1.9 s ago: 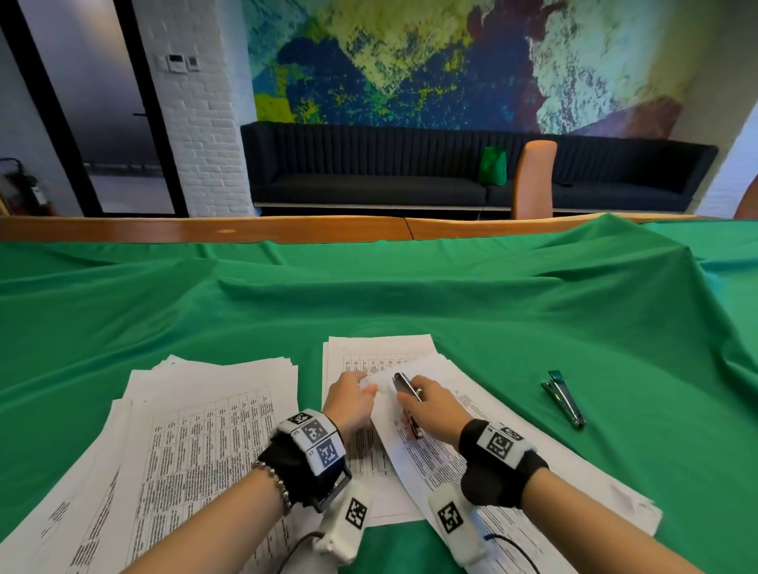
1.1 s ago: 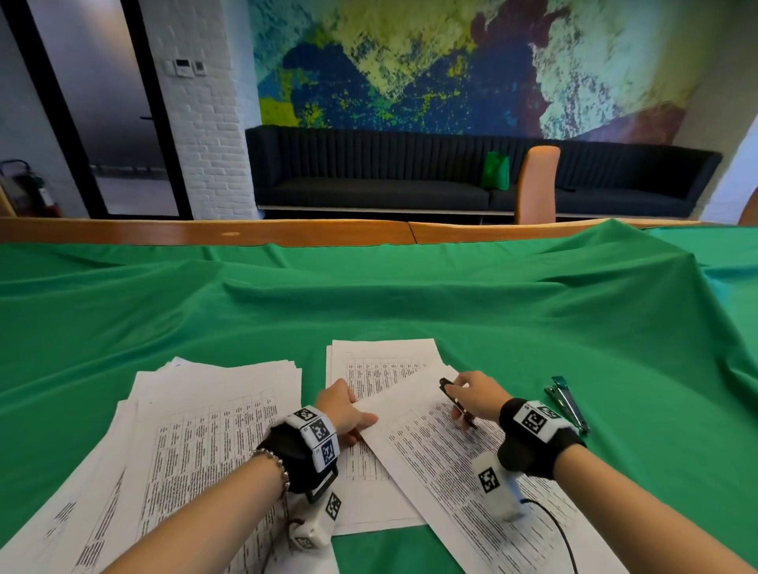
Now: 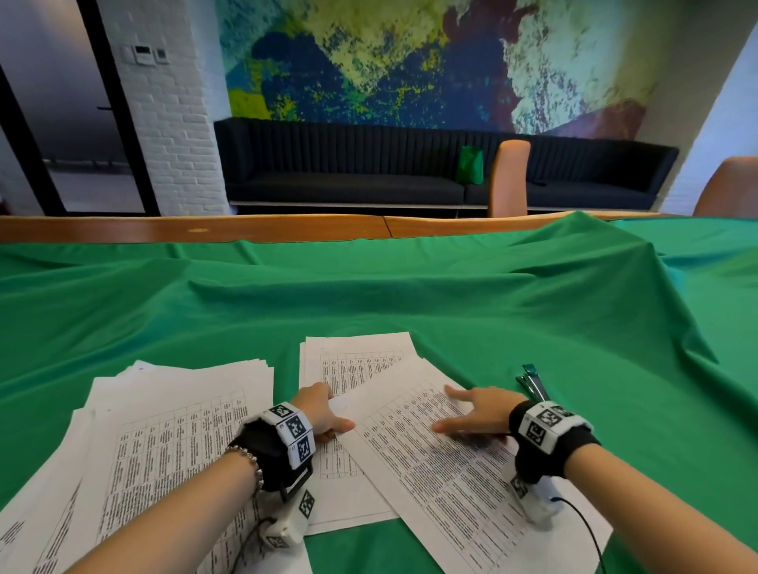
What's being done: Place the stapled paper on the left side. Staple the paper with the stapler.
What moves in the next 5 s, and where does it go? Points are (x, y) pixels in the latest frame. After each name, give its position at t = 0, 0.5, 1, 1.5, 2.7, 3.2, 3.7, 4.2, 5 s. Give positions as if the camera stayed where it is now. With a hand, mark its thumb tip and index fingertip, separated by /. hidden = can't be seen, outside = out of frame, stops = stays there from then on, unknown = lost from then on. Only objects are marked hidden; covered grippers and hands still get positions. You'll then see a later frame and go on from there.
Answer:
black metal stapler: (447, 370) (434, 366) (358, 385) hidden (489, 367) (509, 358) (457, 364) (394, 387) (415, 391)
set of printed paper sheets: (456, 467) (437, 470) (414, 470) (425, 468) (384, 381) (285, 359) (161, 465) (148, 462) (148, 462)
set of printed paper sheets: (349, 414) (349, 414) (349, 414) (349, 414) (349, 414) (349, 414) (349, 414) (362, 457) (372, 412)
left hand: (352, 426)/(336, 407) (325, 441)/(328, 407) (322, 445)/(331, 407) (323, 444)/(331, 409) (332, 358)/(330, 341) (226, 335)/(224, 323) (89, 428)/(82, 386) (289, 378)/(283, 373) (319, 345)/(307, 331)
right hand: (430, 427)/(442, 387) (417, 382)/(422, 363) (332, 410)/(343, 383) (424, 388)/(468, 403) (462, 370)/(483, 383) (493, 376)/(500, 372) (439, 377)/(450, 375) (364, 428)/(393, 374) (404, 403)/(406, 373)

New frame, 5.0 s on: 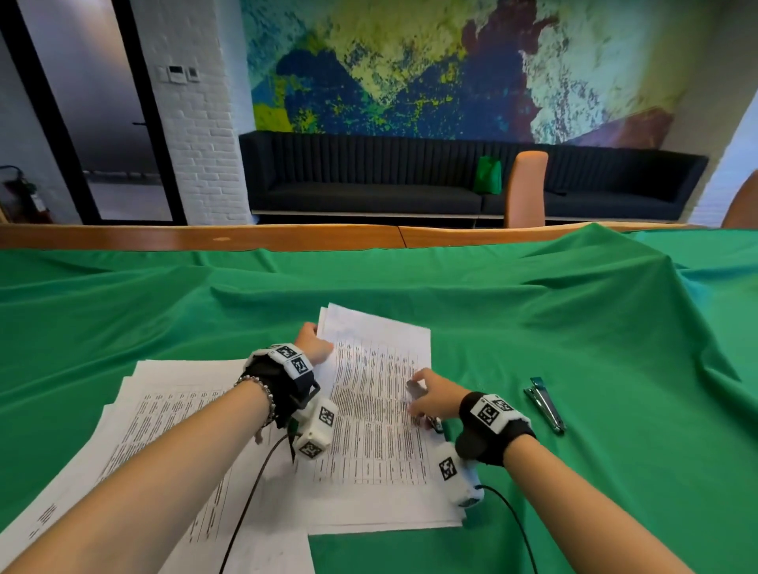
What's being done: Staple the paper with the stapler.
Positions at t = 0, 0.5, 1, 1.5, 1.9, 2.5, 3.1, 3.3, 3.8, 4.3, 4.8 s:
black metal stapler: (423, 399) (454, 395) (384, 425) (365, 420) (362, 413) (359, 425) (369, 439) (363, 423) (365, 417) (386, 413) (470, 407)
set of printed paper sheets: (373, 414) (428, 470) (422, 498) (429, 502) (432, 516) (445, 516) (451, 507) (466, 488) (467, 494) (456, 494) (449, 500)
left hand: (330, 351)/(319, 337) (338, 406)/(357, 395) (333, 410)/(333, 414) (346, 409)/(346, 409) (348, 407)/(347, 411) (341, 420)/(341, 421) (346, 420)/(344, 425) (345, 421)/(347, 420) (348, 424)/(351, 425) (342, 421)/(338, 416) (355, 455)/(333, 419)
right hand: (412, 411)/(415, 381) (441, 394)/(443, 394) (374, 420)/(379, 426) (361, 422)/(369, 435) (363, 420)/(373, 433) (356, 430)/(363, 440) (354, 426)/(361, 447) (355, 429)/(362, 433) (358, 420)/(364, 426) (372, 414)/(380, 420) (454, 393)/(460, 402)

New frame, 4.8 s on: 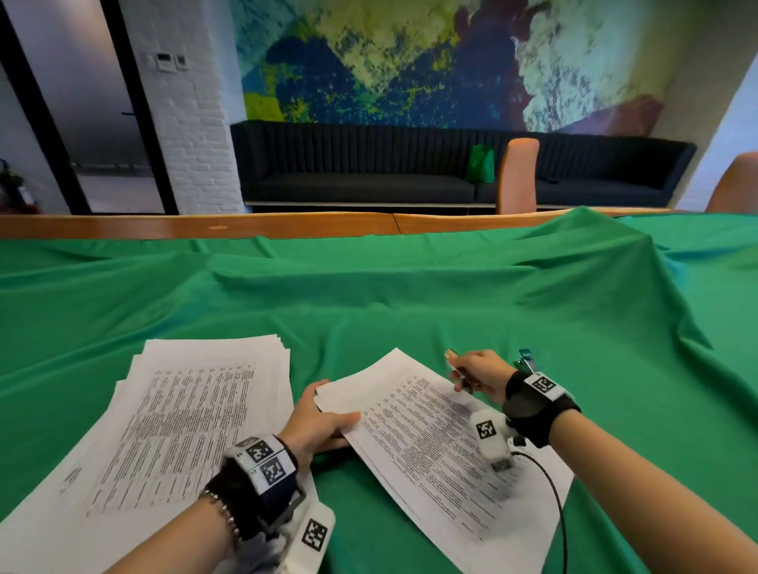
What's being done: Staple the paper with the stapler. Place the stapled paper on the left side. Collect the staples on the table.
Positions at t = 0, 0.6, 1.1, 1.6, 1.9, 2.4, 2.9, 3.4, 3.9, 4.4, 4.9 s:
black metal stapler: (463, 375) (517, 386) (515, 374) (511, 369) (463, 374) (416, 372) (338, 396) hidden hidden hidden (357, 404)
set of printed paper sheets: (444, 456) (446, 452) (376, 418) (308, 401) (282, 416) (224, 429) (191, 425) stops
left hand: (357, 419)/(336, 389) (356, 428)/(367, 383) (299, 354)/(322, 346) (226, 347)/(251, 341) (210, 357)/(237, 355) (170, 365)/(196, 368) (318, 370)/(316, 352) (401, 419)/(390, 359) (395, 428)/(380, 365) (413, 383)/(386, 353) (422, 368)/(402, 316)
right hand: (448, 363)/(454, 371) (493, 374)/(508, 386) (503, 366)/(514, 373) (497, 359)/(507, 369) (447, 362)/(458, 376) (414, 376)/(419, 386) (344, 400)/(346, 393) (408, 391)/(409, 380) (407, 393)/(415, 385) (455, 364)/(462, 367) (421, 333)/(409, 315)

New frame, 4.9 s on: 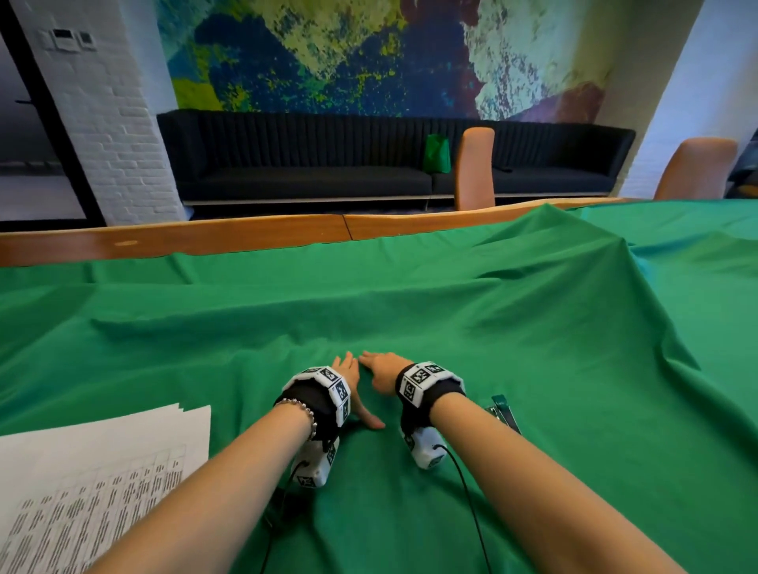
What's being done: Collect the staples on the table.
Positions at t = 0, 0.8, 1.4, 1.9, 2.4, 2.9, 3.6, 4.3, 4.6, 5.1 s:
left hand: (378, 425)/(352, 353) (385, 415)/(354, 349) (402, 400)/(387, 337) (399, 408)/(388, 342) (412, 403)/(399, 340) (413, 402)/(398, 340) (410, 404)/(395, 338) (415, 373)/(434, 352) (413, 368)/(433, 351) (425, 373)/(446, 355)
right hand: (375, 377)/(360, 352) (457, 419)/(434, 414) (402, 371)/(392, 344) (437, 370)/(421, 365) (431, 330)/(420, 338) (434, 352)/(426, 356) (438, 405)/(423, 381) (464, 356)/(454, 351) (460, 377)/(452, 380) (482, 360)/(472, 353)

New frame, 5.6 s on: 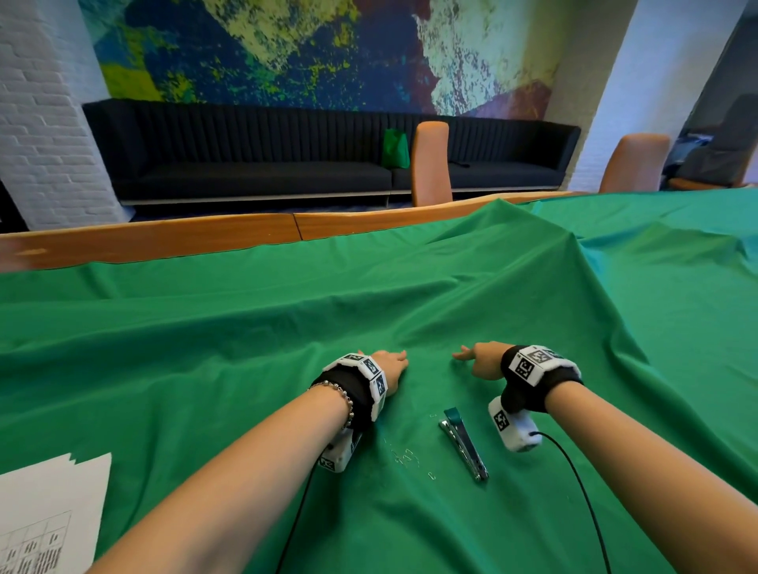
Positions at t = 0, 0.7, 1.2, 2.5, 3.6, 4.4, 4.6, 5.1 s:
left hand: (387, 379)/(405, 359) (389, 383)/(404, 359) (416, 393)/(419, 384) (428, 382)/(437, 392) (320, 449)/(369, 454) (287, 461)/(340, 457) (295, 460)/(345, 457) (307, 441)/(360, 443)
right hand: (476, 362)/(455, 349) (447, 365)/(454, 361) (439, 397)/(443, 383) (569, 501)/(575, 501) (397, 417)/(395, 422) (411, 463)/(413, 456) (407, 452)/(408, 440) (397, 471)/(397, 457)

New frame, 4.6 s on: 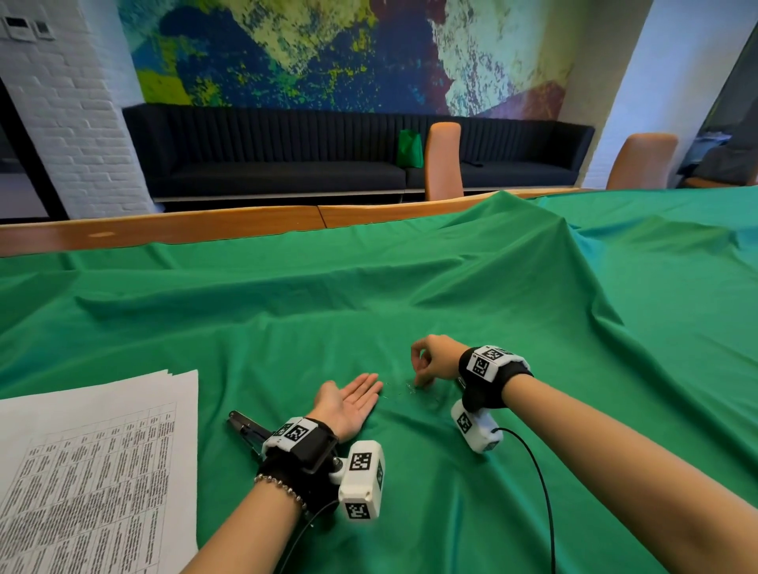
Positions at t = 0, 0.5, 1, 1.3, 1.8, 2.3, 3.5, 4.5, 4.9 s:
left hand: (332, 382)/(371, 379) (341, 369)/(382, 370) (346, 374)/(386, 378) (340, 378)/(375, 374) (321, 383)/(357, 376) (318, 385)/(352, 374) (339, 382)/(372, 380) (328, 386)/(364, 374) (339, 381)/(374, 373)
right hand: (419, 382)/(419, 371) (410, 396)/(410, 385) (401, 372)/(403, 364) (367, 385)/(363, 383) (386, 394)/(388, 383) (400, 375)/(404, 369) (373, 374)/(366, 371) (382, 388)/(385, 383) (361, 360)/(367, 361)

